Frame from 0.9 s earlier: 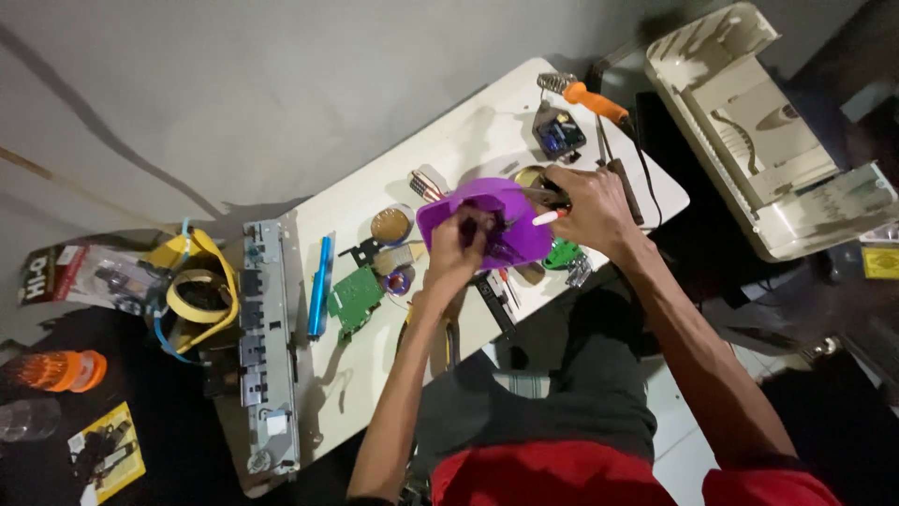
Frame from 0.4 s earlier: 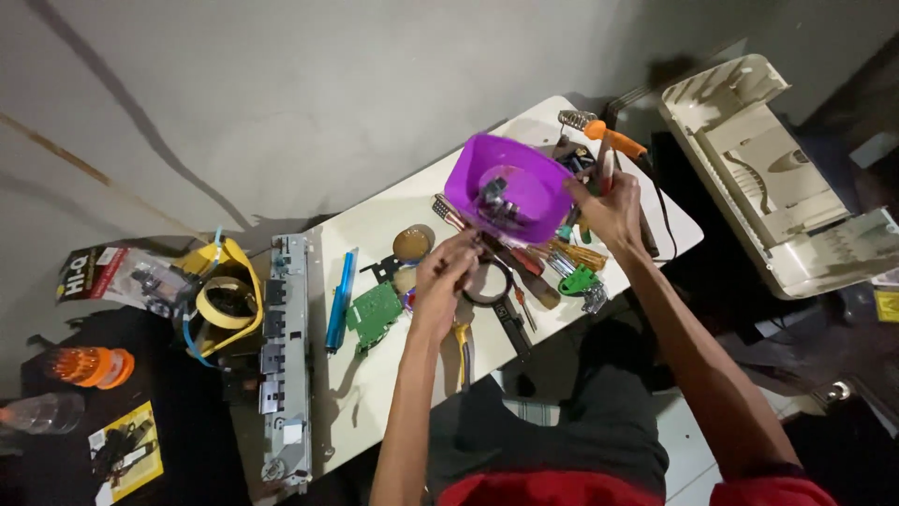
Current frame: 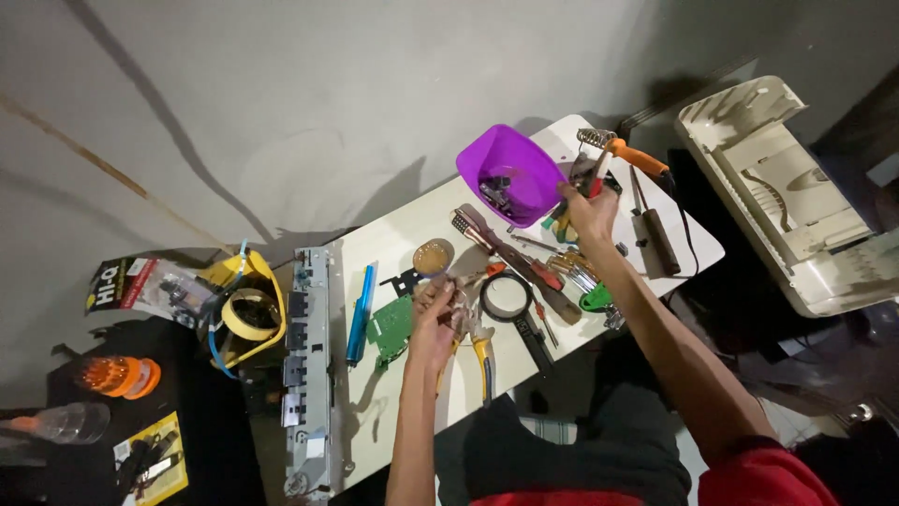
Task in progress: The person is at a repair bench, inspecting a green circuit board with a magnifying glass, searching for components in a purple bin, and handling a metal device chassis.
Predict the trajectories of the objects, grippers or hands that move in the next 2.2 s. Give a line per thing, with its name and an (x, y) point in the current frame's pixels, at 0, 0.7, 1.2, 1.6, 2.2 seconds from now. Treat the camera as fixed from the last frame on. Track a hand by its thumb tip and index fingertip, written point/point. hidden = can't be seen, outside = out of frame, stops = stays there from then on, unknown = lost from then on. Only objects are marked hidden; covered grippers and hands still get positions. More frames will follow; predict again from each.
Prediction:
bunch of thin red and metal hand tools: (597, 174) (579, 160) (477, 135) (482, 168) (503, 178)
small electronic component: (447, 282) (418, 305) (414, 301) (393, 306) (432, 302)
left hand: (454, 283)/(453, 274) (415, 313)/(414, 308) (408, 318)/(405, 309) (391, 316)/(387, 307) (436, 327)/(434, 309)
right hand: (561, 191)/(567, 196) (551, 180)/(559, 190) (487, 160)/(488, 162) (495, 182)/(490, 163) (539, 193)/(538, 187)

